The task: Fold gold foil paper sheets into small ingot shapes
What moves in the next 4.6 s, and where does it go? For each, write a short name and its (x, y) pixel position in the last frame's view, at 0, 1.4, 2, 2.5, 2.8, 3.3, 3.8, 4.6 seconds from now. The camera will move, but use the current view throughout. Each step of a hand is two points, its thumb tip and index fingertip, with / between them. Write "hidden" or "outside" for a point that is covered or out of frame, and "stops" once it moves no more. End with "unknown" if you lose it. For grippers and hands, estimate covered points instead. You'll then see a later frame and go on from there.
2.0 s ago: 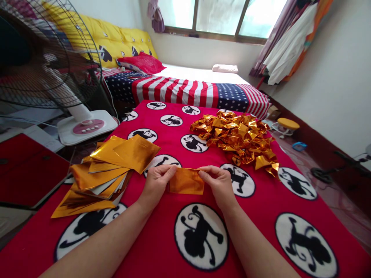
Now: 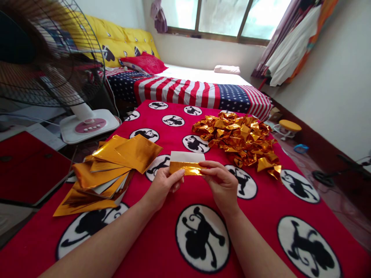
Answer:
gold foil paper sheet: (187, 164) (181, 161) (185, 164) (189, 163) (200, 164) (186, 164) (194, 165) (194, 165)
left hand: (185, 170)/(181, 183) (179, 167)/(176, 180) (192, 175)/(187, 184) (181, 169)/(173, 184) (170, 161)/(168, 180) (186, 172)/(184, 185) (186, 174)/(181, 191) (180, 171)/(177, 193)
right hand: (203, 173)/(202, 172) (220, 168)/(219, 179) (198, 170)/(197, 184) (199, 171)/(199, 184) (214, 167)/(212, 181) (198, 173)/(198, 187) (195, 175)/(196, 188) (207, 172)/(205, 184)

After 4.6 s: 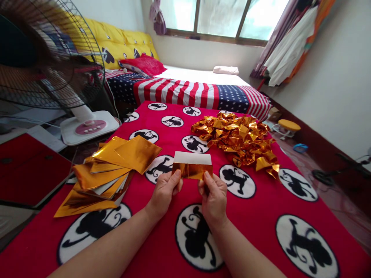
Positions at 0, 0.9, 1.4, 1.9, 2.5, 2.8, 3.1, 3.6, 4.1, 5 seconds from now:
gold foil paper sheet: (193, 165) (191, 166) (190, 166) (190, 170) (191, 168) (191, 168) (191, 164) (194, 159) (183, 159) (197, 172)
left hand: (179, 171)/(176, 192) (177, 168)/(177, 187) (181, 168)/(181, 177) (179, 166)/(178, 172) (188, 173)/(183, 160) (185, 170)/(180, 158) (183, 170)/(181, 158) (181, 165)/(178, 155) (179, 163)/(179, 162) (172, 159)/(170, 155)
right hand: (206, 172)/(203, 184) (203, 171)/(200, 180) (201, 171)/(200, 177) (199, 170)/(207, 185) (203, 168)/(206, 164) (203, 165)/(206, 166) (206, 164)/(205, 172) (198, 169)/(202, 175) (190, 175)/(188, 171) (211, 164)/(216, 166)

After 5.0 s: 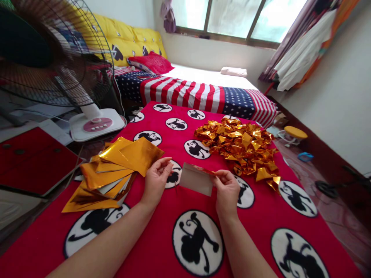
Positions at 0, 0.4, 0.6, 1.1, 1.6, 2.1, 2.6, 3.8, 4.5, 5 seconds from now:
left hand: (174, 165)/(172, 159) (185, 183)/(193, 179) (179, 175)/(186, 174) (174, 184)/(177, 189) unknown
right hand: (212, 173)/(217, 175) (211, 174)/(217, 177) (213, 172)/(218, 177) (213, 172)/(218, 175) (209, 174)/(212, 175) (205, 176)/(203, 176) (210, 188)/(200, 179) (202, 186)/(200, 188) (201, 179)/(204, 186) (204, 178)/(206, 185)

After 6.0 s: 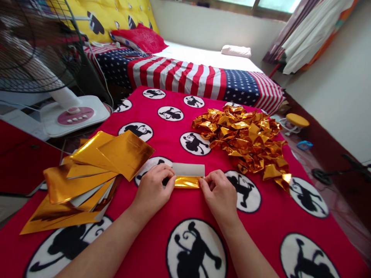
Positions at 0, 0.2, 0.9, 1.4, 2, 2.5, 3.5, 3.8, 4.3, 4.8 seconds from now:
left hand: (174, 177)/(174, 182) (173, 176)/(173, 182) (173, 176)/(173, 183) (173, 177)/(173, 183) (173, 176)/(173, 183) (172, 176)/(172, 177) (184, 178)/(177, 178) (184, 178)/(177, 177) (178, 174)/(175, 176) (182, 178)/(176, 177)
right hand: (202, 179)/(206, 185) (202, 179)/(206, 186) (203, 178)/(207, 187) (205, 177)/(207, 187) (204, 178)/(206, 186) (203, 178)/(207, 186) (204, 178)/(208, 184) (205, 178)/(205, 181) (160, 213)/(179, 173) (164, 216)/(187, 177)

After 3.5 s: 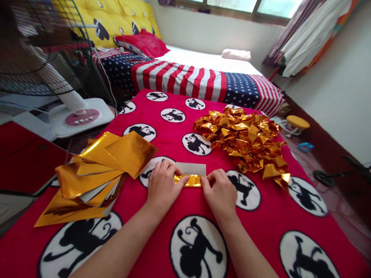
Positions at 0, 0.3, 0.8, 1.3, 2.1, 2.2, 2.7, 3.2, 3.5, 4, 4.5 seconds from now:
left hand: (186, 176)/(180, 176) (186, 177)/(180, 175) (181, 173)/(178, 175) (184, 176)/(179, 175) (232, 229)/(229, 187) (229, 226)/(228, 185) (202, 212)/(200, 174) (183, 183)/(188, 172) (177, 176)/(177, 177) (190, 185)/(194, 182) (179, 178)/(186, 181)
right hand: (206, 177)/(209, 182) (207, 177)/(206, 180) (164, 208)/(182, 170) (168, 212)/(189, 175) (192, 202)/(191, 178) (191, 203)/(192, 178) (187, 206)/(199, 178) (187, 203)/(202, 178) (187, 203)/(202, 178) (187, 202)/(201, 177) (207, 200)/(206, 179)

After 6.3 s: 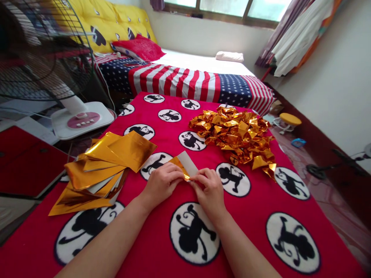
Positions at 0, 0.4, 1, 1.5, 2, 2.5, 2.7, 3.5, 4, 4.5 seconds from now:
left hand: (183, 177)/(186, 179) (185, 179)/(186, 180) (184, 177)/(184, 180) (183, 175)/(183, 179) (184, 174)/(182, 179) (184, 174)/(182, 179) (184, 174)/(182, 178) (184, 174)/(181, 175) (180, 174)/(183, 175) (178, 175)/(178, 175)
right hand: (192, 181)/(190, 180) (195, 182)/(193, 183) (198, 182)/(194, 182) (195, 181)/(194, 184) (194, 180)/(195, 184) (194, 180)/(195, 183) (194, 180)/(195, 183) (189, 175)/(194, 178) (189, 176)/(187, 175) (185, 175)/(189, 175)

